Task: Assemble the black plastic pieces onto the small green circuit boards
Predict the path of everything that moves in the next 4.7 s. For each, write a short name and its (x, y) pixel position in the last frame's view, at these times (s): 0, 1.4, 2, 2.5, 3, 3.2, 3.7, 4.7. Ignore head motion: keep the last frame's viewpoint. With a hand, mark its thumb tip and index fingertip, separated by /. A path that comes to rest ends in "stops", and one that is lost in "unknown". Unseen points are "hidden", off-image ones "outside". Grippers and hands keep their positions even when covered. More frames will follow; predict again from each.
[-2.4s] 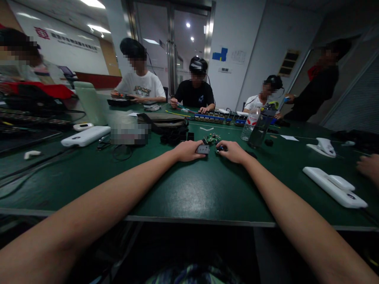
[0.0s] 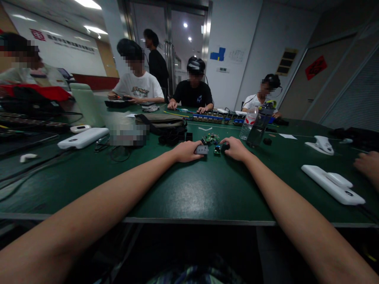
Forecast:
flat black plastic piece: (226, 146) (231, 144) (233, 145) (234, 146) (234, 145) (234, 145) hidden hidden
right hand: (226, 152)/(220, 145) (233, 147)/(234, 142) (237, 148)/(236, 149) (238, 148)/(236, 149) (244, 134)/(242, 135) (248, 124)/(239, 128) (243, 131)/(237, 135) (221, 153)/(219, 147)

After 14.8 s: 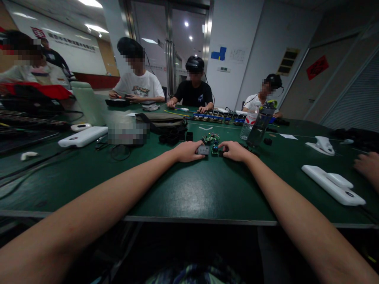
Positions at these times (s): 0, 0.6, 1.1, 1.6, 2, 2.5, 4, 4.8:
dark plastic housing: (203, 150) (203, 150) (203, 149) (203, 150) (203, 150) (203, 150) (202, 143) (202, 142)
left hand: (204, 157)/(203, 149) (204, 158)/(203, 149) (204, 157)/(203, 149) (204, 157)/(203, 149) (204, 157)/(203, 149) (204, 157)/(204, 149) (203, 149)/(203, 140) (202, 149)/(205, 139)
right hand: (224, 155)/(218, 150) (222, 158)/(215, 145) (221, 147)/(220, 151) stops

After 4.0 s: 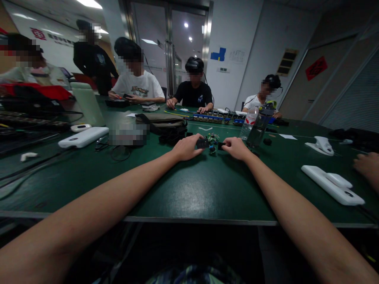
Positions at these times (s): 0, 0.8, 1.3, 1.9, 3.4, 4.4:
right hand: (223, 147)/(223, 149) (223, 147)/(222, 149) (223, 148)/(222, 149) (223, 147)/(222, 149) (225, 143)/(218, 141) (223, 147)/(218, 147)

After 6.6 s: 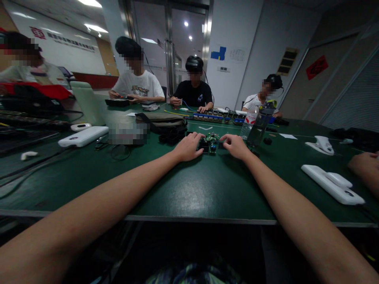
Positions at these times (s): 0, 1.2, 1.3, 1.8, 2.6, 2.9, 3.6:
flat black plastic piece: (221, 144) (209, 142) stops
right hand: (224, 144)/(219, 142) (214, 149)/(212, 141) stops

